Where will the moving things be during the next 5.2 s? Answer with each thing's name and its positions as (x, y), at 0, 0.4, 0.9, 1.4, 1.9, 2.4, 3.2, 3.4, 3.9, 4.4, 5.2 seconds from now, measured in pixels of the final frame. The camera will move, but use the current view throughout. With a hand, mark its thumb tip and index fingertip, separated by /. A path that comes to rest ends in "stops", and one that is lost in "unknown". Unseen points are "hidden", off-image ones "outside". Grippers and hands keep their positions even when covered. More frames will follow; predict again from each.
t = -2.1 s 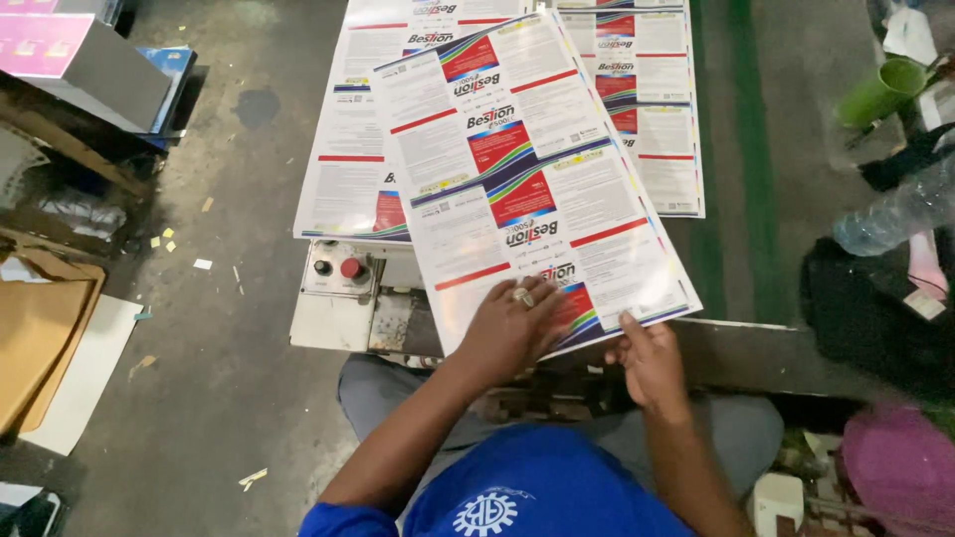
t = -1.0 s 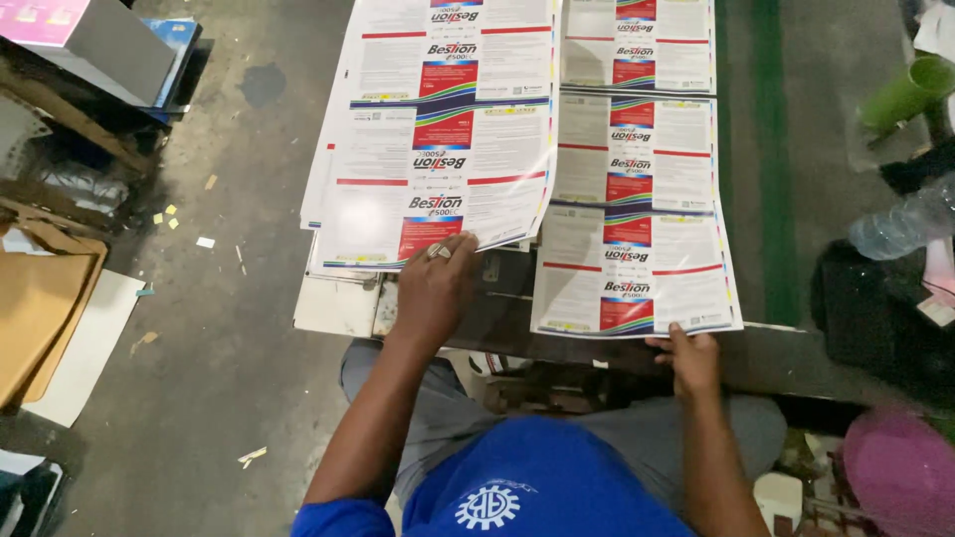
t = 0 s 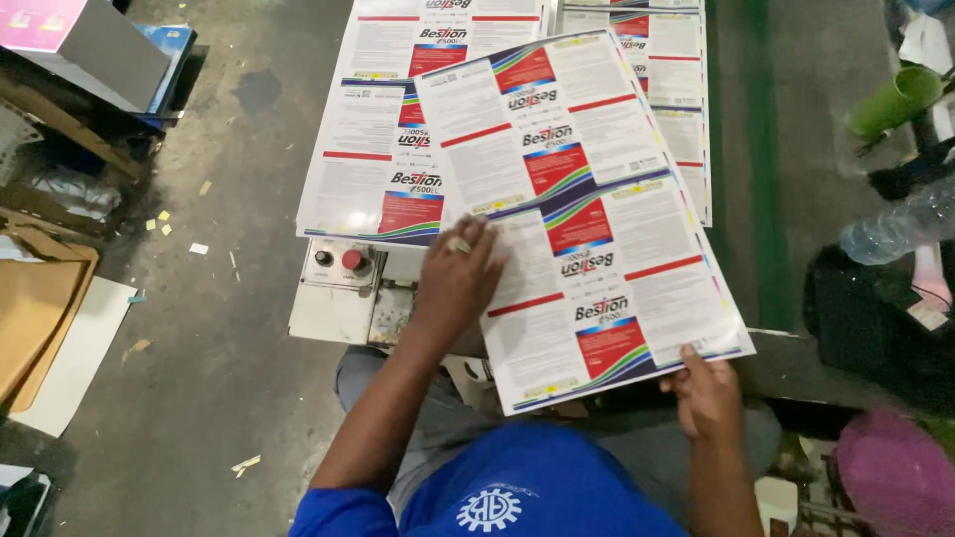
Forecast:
printed Bestion label sheet: (570, 200) (648, 247) (628, 235) (648, 46) (648, 46) (648, 46) (648, 46) hidden hidden hidden hidden
printed Bestion label sheet: (400, 87) (400, 87) (450, 113) (446, 105) (546, 179) (672, 231) (634, 222) (640, 49) stops
printed Bestion label sheet: hidden hidden hidden hidden (387, 113) (387, 113) (445, 117) (447, 117) (551, 171) (650, 232) (631, 238)
printed Bestion label sheet: hidden hidden hidden hidden hidden hidden hidden hidden (428, 117) (428, 117) (450, 120)
left hand: (504, 260)/(490, 226) (457, 264)/(451, 225) (443, 273)/(455, 246) (458, 269)/(470, 236) (583, 357)/(581, 312) (467, 276)/(462, 242) (450, 264)/(452, 248) (428, 249)/(433, 225) (597, 365)/(605, 331) (466, 296)/(463, 251) (473, 265)/(473, 253)
right hand: (685, 347)/(680, 341) (724, 398)/(723, 391) (685, 363)/(678, 358) (666, 348)/(664, 333) (641, 332)/(635, 322) (725, 392)/(722, 390) (678, 340)/(672, 338) (685, 351)/(681, 342) (625, 338)/(618, 319) (720, 385)/(724, 373) (685, 353)/(686, 345)

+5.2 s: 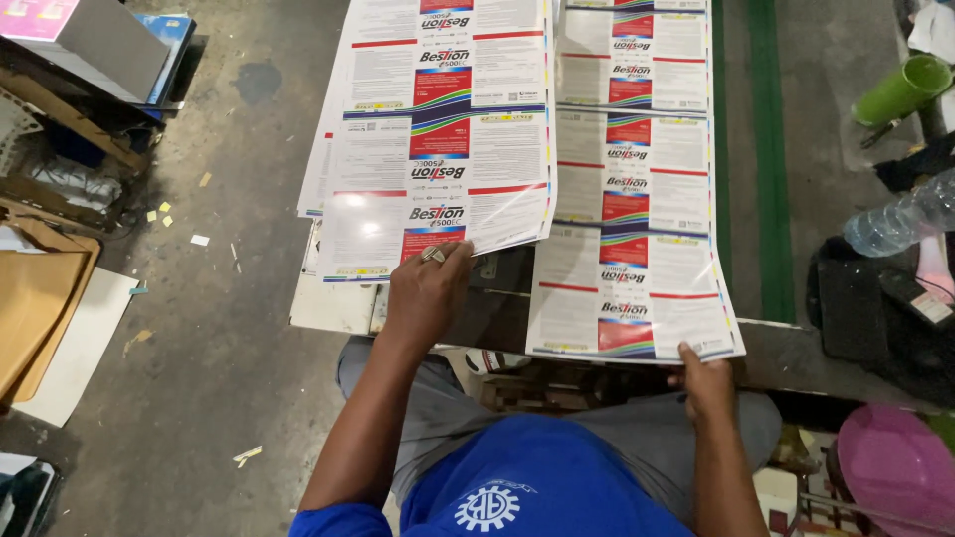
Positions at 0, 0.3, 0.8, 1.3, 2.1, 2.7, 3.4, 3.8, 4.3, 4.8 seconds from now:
printed Bestion label sheet: (625, 230) (624, 34) (624, 34) (624, 34) (624, 34) hidden hidden hidden hidden hidden
printed Bestion label sheet: (442, 112) (438, 127) (492, 182) (641, 226) (628, 231) (627, 34) stops
printed Bestion label sheet: hidden hidden (341, 79) (341, 79) (447, 109) (470, 153) (619, 224) (651, 265) (622, 223) (642, 168)
printed Bestion label sheet: hidden hidden hidden hidden hidden (337, 71) (337, 71) (437, 77) (439, 101) (479, 146)
left hand: (469, 259)/(468, 246) (476, 279)/(479, 260) (591, 350)/(583, 312) (472, 255)/(443, 202) (469, 260)/(471, 242) (545, 321)/(551, 295) (476, 248)/(440, 196) (447, 228)/(446, 212) (460, 250)/(456, 237) (546, 318)/(555, 294)
right hand: (682, 345)/(683, 337) (692, 350)/(690, 341) (619, 332)/(607, 326) (723, 386)/(722, 378) (680, 359)/(676, 352) (627, 347)/(623, 323) (714, 374)/(712, 367) (725, 405)/(720, 400) (679, 343)/(673, 338) (641, 340)/(638, 320)

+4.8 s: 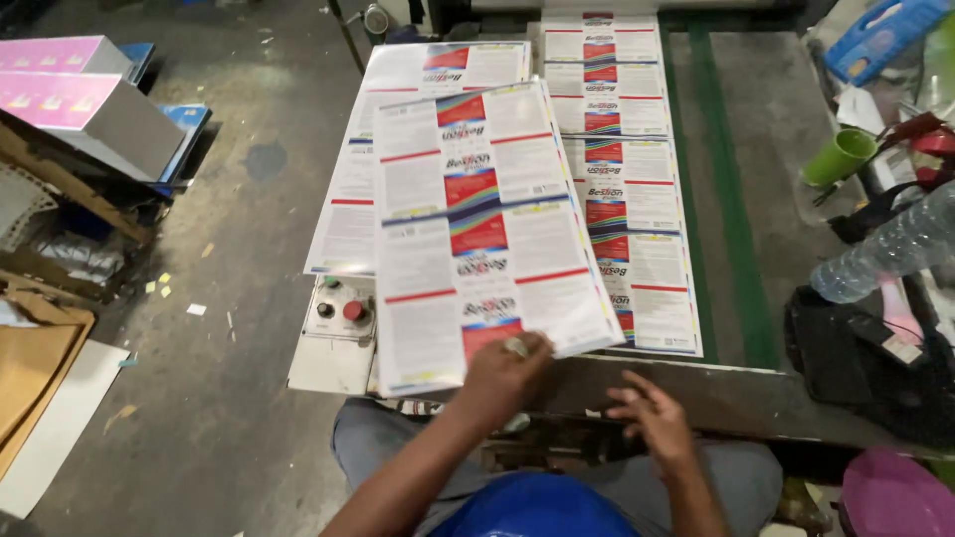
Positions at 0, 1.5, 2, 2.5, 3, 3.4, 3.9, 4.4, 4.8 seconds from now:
printed Bestion label sheet: (476, 213) (606, 302) (593, 131) (593, 131) (593, 131) (593, 131) hidden hidden hidden
printed Bestion label sheet: (363, 143) (444, 175) (442, 191) (505, 245) (624, 288) (612, 321) (597, 271) (586, 221) (586, 221)
printed Bestion label sheet: hidden hidden hidden (370, 148) (370, 148) (430, 165) (436, 182) (467, 224) (515, 253)
left hand: (540, 369)/(547, 345) (465, 309)/(460, 295) (485, 342)/(484, 317) (578, 388)/(574, 357) (471, 310)/(453, 266) (454, 297)/(451, 288) (465, 329)/(468, 309) (554, 386)/(557, 357) (531, 357)/(529, 330)
right hand: (633, 392)/(628, 373) (681, 435)/(674, 429) (672, 401)/(674, 387) (627, 384)/(626, 367) (722, 437)/(723, 427) (707, 454)/(704, 448) (671, 370)/(666, 365) (606, 392)/(597, 373) (649, 386)/(646, 374)

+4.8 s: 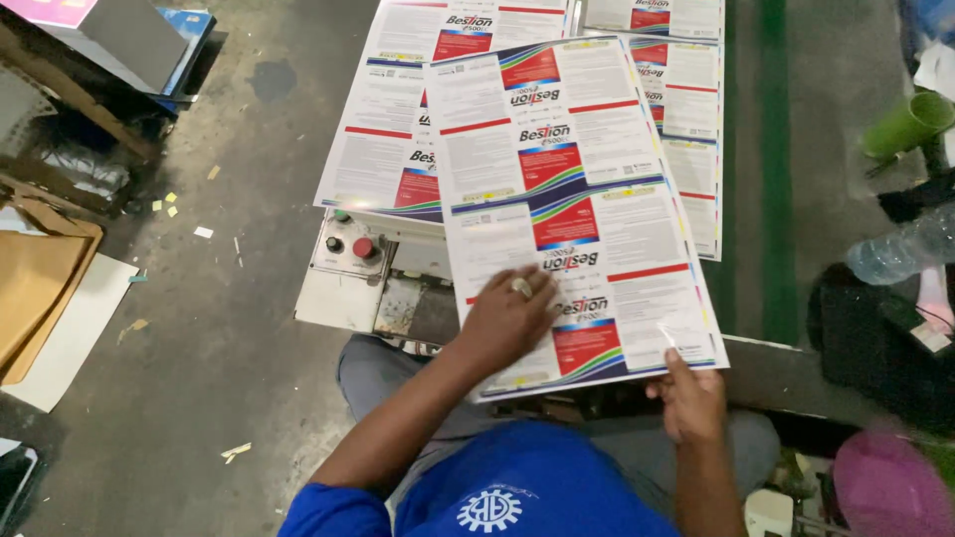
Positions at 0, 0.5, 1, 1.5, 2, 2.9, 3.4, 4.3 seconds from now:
printed Bestion label sheet: (558, 198) (656, 242) (650, 277) (647, 208) (684, 32) (684, 32) (684, 32) hidden
printed Bestion label sheet: (403, 66) (403, 66) (466, 85) (467, 83) (487, 106) (659, 252) (639, 243) (665, 132)
printed Bestion label sheet: hidden hidden hidden hidden (371, 60) (371, 60) (475, 77) (532, 165)
left hand: (554, 312)/(554, 285) (493, 258)/(482, 214) (471, 246)/(473, 230) (469, 247)/(472, 236) (509, 295)/(513, 267) (496, 261)/(473, 209) (477, 239)/(476, 226) (584, 351)/(594, 321)
right hand: (669, 352)/(667, 340) (735, 402)/(735, 393) (722, 416)/(717, 409) (694, 321)/(690, 314) (651, 334)/(649, 319) (726, 413)/(722, 407) (691, 379)/(688, 368) (598, 347)/(588, 332)

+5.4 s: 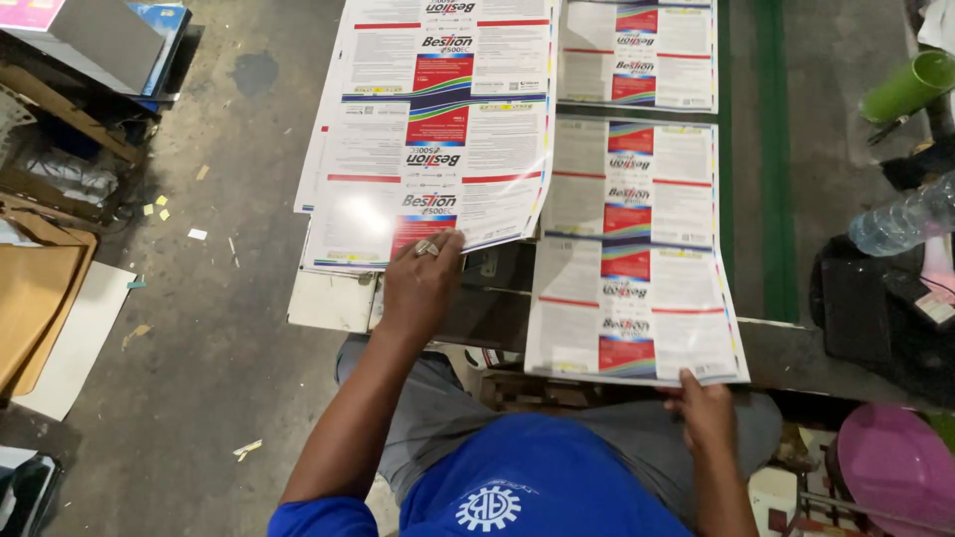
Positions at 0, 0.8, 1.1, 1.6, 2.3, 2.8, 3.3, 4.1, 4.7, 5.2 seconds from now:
printed Bestion label sheet: (627, 243) (681, 123) (681, 123) (681, 123) (681, 123) hidden hidden hidden hidden hidden
printed Bestion label sheet: (439, 98) (495, 183) (572, 207) (714, 270) (698, 219) (654, 234) (654, 234) (654, 234) hidden hidden
printed Bestion label sheet: hidden (366, 83) (366, 83) (519, 76) (533, 131) (368, 346) (587, 246) (656, 265) (672, 218) (672, 218)
printed Bestion label sheet: hidden hidden hidden hidden hidden (350, 68) (350, 68) (446, 99) (449, 144) (519, 215)
left hand: (456, 251)/(457, 236) (580, 352)/(581, 316) (511, 277)/(515, 253) (451, 236)/(456, 209) (467, 267)/(470, 250) (565, 356)/(567, 324) (467, 230)/(456, 189) (438, 254)/(442, 234) (468, 309)/(484, 279) (547, 363)/(544, 313)
right hand: (686, 373)/(681, 364) (602, 352)/(592, 329) (689, 350)/(688, 341) (732, 427)/(728, 418) (690, 324)/(685, 314) (601, 351)/(592, 326) (683, 371)/(684, 360) (697, 388)/(691, 381) (663, 332)/(665, 315) (618, 347)/(620, 328)

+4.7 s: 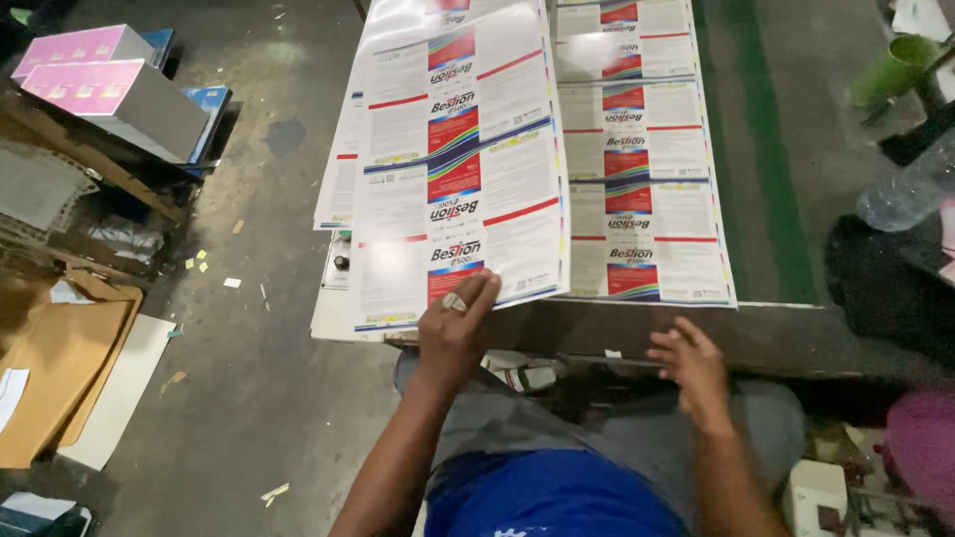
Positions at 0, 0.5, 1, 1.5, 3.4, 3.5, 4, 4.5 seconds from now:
printed Bestion label sheet: (454, 155) (520, 215) (667, 258) (629, 264) hidden hidden (500, 34) hidden
printed Bestion label sheet: hidden (375, 116) (375, 116) (430, 109) (634, 245) (622, 245) (589, 218) (620, 135)
printed Bestion label sheet: hidden hidden hidden hidden (379, 112) (380, 112) (402, 116) (467, 131)
left hand: (482, 311)/(494, 279) (562, 361)/(554, 312) (459, 237)/(453, 203) (446, 241)/(446, 219) (446, 237)/(429, 203) (445, 235)/(429, 206) (439, 233)/(437, 218) (468, 267)/(474, 242)
right hand: (676, 335)/(677, 319) (631, 346)/(631, 329) (739, 413)/(742, 405) (709, 393)/(710, 385) (773, 328)/(766, 317) (775, 341)/(769, 328) (736, 338)/(731, 329) (697, 265)/(693, 264)

